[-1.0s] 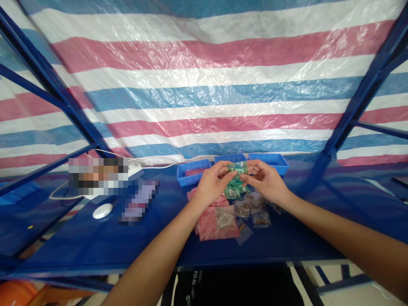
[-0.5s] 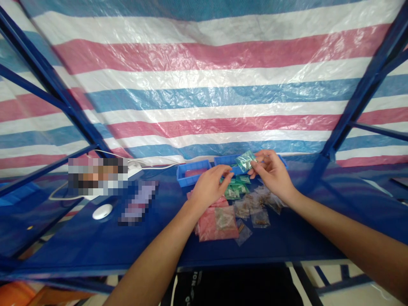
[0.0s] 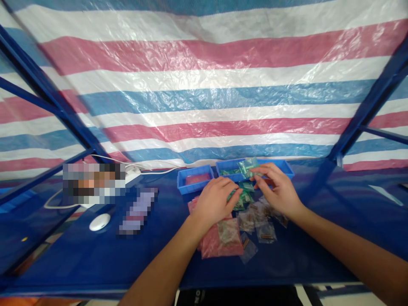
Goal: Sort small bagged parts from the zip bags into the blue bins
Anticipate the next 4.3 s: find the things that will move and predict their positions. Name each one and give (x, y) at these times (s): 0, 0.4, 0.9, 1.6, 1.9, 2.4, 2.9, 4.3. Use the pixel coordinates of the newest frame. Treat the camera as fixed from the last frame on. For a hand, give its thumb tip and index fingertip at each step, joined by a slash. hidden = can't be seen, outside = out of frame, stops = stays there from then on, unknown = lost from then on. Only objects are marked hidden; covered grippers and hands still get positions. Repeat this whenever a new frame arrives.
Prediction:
small green zip bag of parts: (248, 168) (246, 167) (247, 169) (236, 175) stops
pink zip bag of parts: (229, 235) (229, 235) (229, 235) (229, 235) (229, 235) (229, 235) (228, 233) (244, 183)
left hand: (242, 193)/(240, 193) (240, 191)/(239, 192) (238, 192)/(237, 194) (238, 192)/(236, 194) (237, 193)/(236, 194) (235, 192)/(235, 191) (233, 189)/(235, 172) (241, 185)/(238, 183)
right hand: (257, 179)/(251, 173) (253, 182)/(247, 172) (252, 186)/(246, 171) (249, 183)/(248, 168) (246, 193)/(242, 187) (249, 233)/(245, 215) (234, 232)/(231, 220) (253, 183)/(252, 182)

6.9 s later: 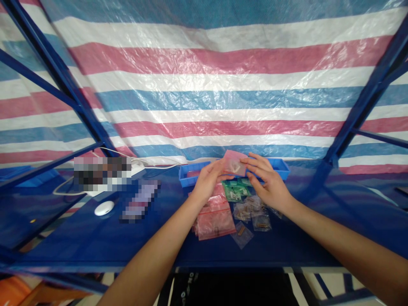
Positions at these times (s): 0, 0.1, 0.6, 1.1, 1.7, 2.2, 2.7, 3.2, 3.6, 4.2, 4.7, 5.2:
pink zip bag of parts: (235, 163) (235, 163) (229, 158) (202, 161) (200, 170) (196, 173) stops
small clear zip bag of parts: hidden hidden hidden hidden hidden (250, 205) (247, 204) (245, 199) (244, 180) (240, 178) stops
left hand: (222, 161)/(233, 162) (231, 168)/(232, 160) (224, 165)/(221, 160) (196, 159)/(194, 153) (193, 169)/(197, 166) (205, 170)/(203, 174) (205, 167)/(204, 171) (238, 171)/(241, 171) (243, 188)/(249, 177) (236, 180)/(240, 180) (240, 182)/(240, 173) (239, 186)/(238, 173)
right hand: (250, 176)/(240, 169) (249, 177)/(240, 170) (247, 177)/(242, 175) (244, 181)/(240, 178) (243, 183)/(239, 179) (242, 190)/(238, 188) (240, 218)/(239, 207) (242, 201)/(237, 202) (243, 185)/(240, 185) (242, 182)/(240, 182) (244, 181)/(244, 175) (242, 185)/(241, 175)

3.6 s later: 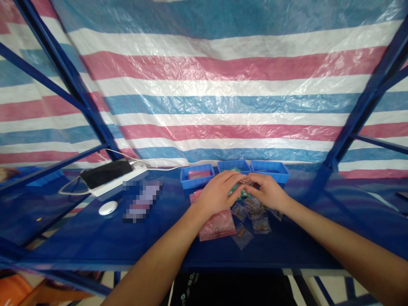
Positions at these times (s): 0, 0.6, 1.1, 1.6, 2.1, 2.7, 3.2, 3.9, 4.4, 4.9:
left hand: (243, 190)/(249, 179) (237, 182)/(241, 182) (241, 184)/(241, 175) (239, 188)/(239, 175) (240, 189)/(242, 175) (239, 184)/(241, 175) (239, 187)/(240, 176) (241, 180)/(241, 172) (237, 181)/(240, 181) (239, 182)/(240, 178)
right hand: (244, 187)/(241, 187) (242, 184)/(241, 184) (244, 183)/(244, 177) (243, 187)/(241, 177) (243, 185)/(242, 179) (243, 185)/(244, 177) (243, 185)/(242, 177) (244, 184)/(245, 177) (246, 182)/(244, 182) (249, 182)/(243, 185)

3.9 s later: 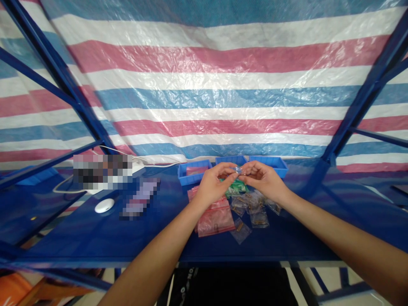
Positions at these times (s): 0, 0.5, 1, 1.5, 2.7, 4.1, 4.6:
small clear zip bag of parts: (238, 171) (240, 170) (238, 173) (241, 172) (259, 167) stops
left hand: (238, 176)/(238, 168) (235, 177)/(238, 176) (237, 178)/(238, 173) (239, 178)/(240, 176) (235, 186)/(234, 182) (235, 194)/(234, 184) (232, 192)/(233, 186)
right hand: (242, 180)/(243, 172) (244, 178)/(242, 178) (247, 178)/(241, 180) (242, 178)/(240, 167) (255, 167)/(253, 165) (257, 164)/(253, 159) (241, 191)/(233, 186)

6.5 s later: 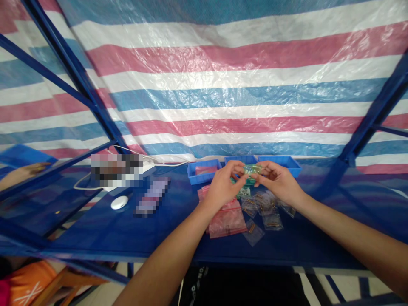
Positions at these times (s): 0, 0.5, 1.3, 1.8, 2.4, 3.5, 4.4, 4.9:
left hand: (248, 177)/(245, 169) (255, 183)/(255, 170) (246, 174)/(246, 168) (248, 174)/(246, 171) (255, 181)/(255, 169) (241, 173)/(248, 173) (252, 177)/(247, 177) (250, 176)/(248, 171)

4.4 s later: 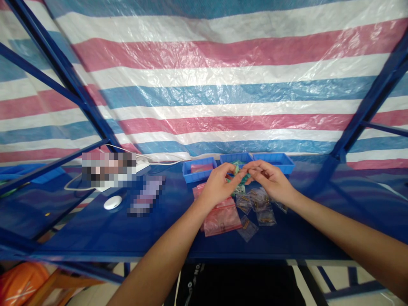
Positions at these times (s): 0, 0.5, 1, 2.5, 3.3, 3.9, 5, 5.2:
small clear zip bag of parts: (244, 203) (244, 203) (244, 203) (244, 203) (244, 203) (244, 203) (245, 196) (243, 185)
left hand: (245, 175)/(241, 176) (243, 174)/(242, 169) (237, 173)/(243, 171) (236, 168)/(232, 166) (236, 172)/(238, 163) (234, 173)/(236, 169) (234, 175)/(237, 173) (237, 175)/(239, 174)
right hand: (252, 171)/(245, 169) (249, 174)/(247, 166) (254, 170)/(251, 170) (253, 167)/(255, 160) (251, 166)/(249, 157) (251, 171)/(250, 155) (246, 203)/(239, 191) (246, 191)/(238, 180)

